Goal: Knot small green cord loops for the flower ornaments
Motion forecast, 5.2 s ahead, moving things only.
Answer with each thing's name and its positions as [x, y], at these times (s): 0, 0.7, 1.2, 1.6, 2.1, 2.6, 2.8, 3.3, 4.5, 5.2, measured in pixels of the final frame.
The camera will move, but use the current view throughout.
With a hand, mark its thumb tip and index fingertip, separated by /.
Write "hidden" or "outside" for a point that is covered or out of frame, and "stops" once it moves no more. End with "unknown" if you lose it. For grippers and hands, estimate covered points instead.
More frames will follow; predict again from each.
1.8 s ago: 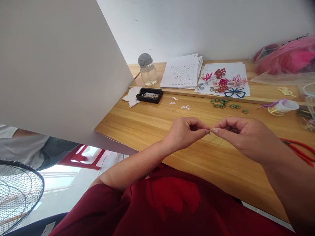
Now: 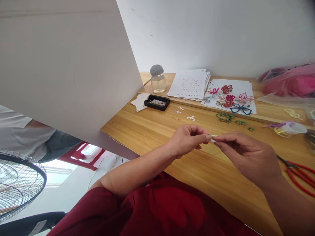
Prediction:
small white ornament piece with thin green cord: [213, 138] [213, 139] [217, 146] [215, 147] [214, 142] [217, 146] [218, 146] [216, 138] [217, 138] [213, 136]
left hand: [221, 138]/[209, 139] [218, 137]/[210, 139] [214, 146]/[215, 149] [224, 153]/[213, 148] [223, 142]/[210, 143] [222, 145]/[213, 145] [228, 149]/[214, 145] [225, 136]/[211, 138] [227, 135]/[213, 138] [219, 133]/[208, 136]
right hand: [215, 141]/[213, 139] [222, 146]/[219, 145] [225, 138]/[223, 140] [224, 139]/[223, 140] [223, 141]/[222, 141] [235, 144]/[235, 144] [233, 141]/[235, 141] [224, 144]/[221, 142] [213, 142]/[217, 140] [224, 145]/[221, 137]

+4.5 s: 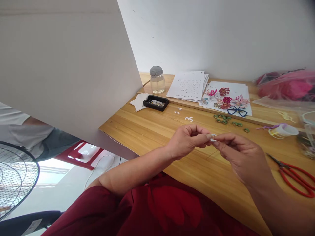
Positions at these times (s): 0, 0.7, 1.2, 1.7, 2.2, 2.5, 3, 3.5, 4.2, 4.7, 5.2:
small white ornament piece with thin green cord: [213, 138] [209, 135] [207, 135] [207, 133] [214, 144] [212, 139] [206, 134] [208, 137] [208, 143] [210, 142] [213, 153]
left hand: [221, 135]/[208, 138] [215, 132]/[204, 135] [212, 132]/[203, 135] [211, 130]/[205, 133] [222, 145]/[211, 143] [218, 138]/[207, 139] [212, 131]/[202, 133] [214, 134]/[204, 135] [211, 143]/[208, 144] [218, 143]/[206, 141] [221, 155]/[211, 152]
right hand: [209, 141]/[212, 140] [219, 145]/[217, 136] [215, 145]/[213, 134] [214, 143]/[211, 140] [217, 130]/[217, 131] [210, 137]/[211, 139] [207, 141]/[208, 142] [217, 148]/[211, 143] [215, 145]/[209, 145] [208, 140]/[208, 140] [212, 138]/[214, 138]

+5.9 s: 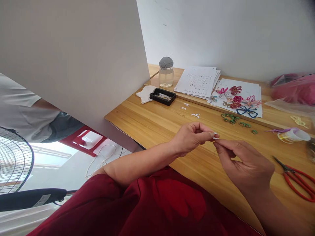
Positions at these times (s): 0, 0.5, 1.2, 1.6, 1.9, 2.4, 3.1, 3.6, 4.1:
small white ornament piece with thin green cord: [216, 136] [215, 136] [217, 144] [215, 141] [214, 141] [211, 136] [215, 148] [208, 139] [211, 139]
left hand: [227, 135]/[211, 135] [225, 135]/[210, 134] [227, 146]/[214, 142] [224, 143]/[214, 139] [225, 141]/[210, 139] [219, 135]/[207, 135] [227, 152]/[214, 146] [218, 136]/[205, 136] [221, 137]/[209, 138]
right hand: [218, 144]/[215, 142] [221, 142]/[218, 141] [214, 132]/[219, 135] [210, 137]/[218, 141] [208, 140]/[217, 144] [219, 141]/[220, 140] [213, 134]/[216, 136] [210, 140]/[211, 139] [210, 136]/[215, 138]

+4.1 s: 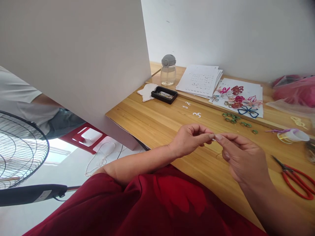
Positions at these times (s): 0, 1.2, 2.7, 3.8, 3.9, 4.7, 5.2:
small white ornament piece with thin green cord: [214, 138] [215, 134] [214, 138] [216, 143] [217, 144] [211, 134] [215, 135]
left hand: [225, 136]/[211, 136] [225, 133]/[212, 133] [224, 138]/[209, 136] [219, 150]/[216, 134] [223, 150]/[215, 129] [219, 138]/[210, 133] [222, 136]/[212, 136]

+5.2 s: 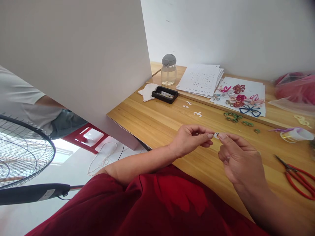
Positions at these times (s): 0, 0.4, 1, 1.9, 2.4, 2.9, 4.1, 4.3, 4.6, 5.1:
small white ornament piece with thin green cord: [216, 135] [213, 133] [213, 137] [211, 135] [209, 135] [212, 140] [209, 131] [208, 130] [211, 133] [212, 134]
left hand: [223, 136]/[213, 135] [222, 133]/[209, 135] [216, 138]/[210, 138] [215, 136]/[206, 135] [214, 134]/[206, 134] [212, 141]/[208, 140] [217, 129]/[205, 132] [213, 128]/[204, 131] [218, 132]/[208, 132] [215, 133]/[212, 135]
right hand: [217, 132]/[222, 136] [215, 134]/[217, 139] [219, 142]/[218, 143] [219, 141]/[216, 140] [208, 140]/[212, 144] [219, 136]/[216, 136] [208, 135]/[212, 133] [207, 134]/[210, 132] [210, 131]/[214, 133] [212, 132]/[215, 134]

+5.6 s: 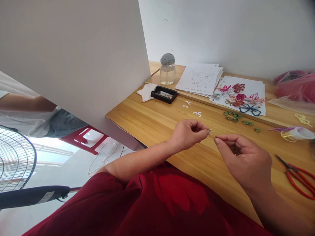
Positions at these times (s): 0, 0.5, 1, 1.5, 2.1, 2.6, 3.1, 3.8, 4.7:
small white ornament piece with thin green cord: [210, 132] [217, 138] [210, 134] [216, 139] [215, 134] [217, 136] [219, 136] [226, 135] [229, 135]
left hand: [212, 131]/[206, 133] [225, 141]/[213, 138] [211, 133]/[206, 134] [225, 142]/[213, 139] [224, 133]/[211, 135] [212, 124]/[213, 128] [207, 121]/[209, 131] [206, 116]/[208, 126] [240, 138]/[229, 134]
right hand: [216, 138]/[216, 140] [217, 135]/[218, 136] [216, 140]/[214, 140] [217, 135]/[218, 135] [215, 133]/[220, 136] [217, 133]/[220, 137] [219, 133]/[223, 136] [227, 131]/[233, 134] [229, 131]/[234, 135]

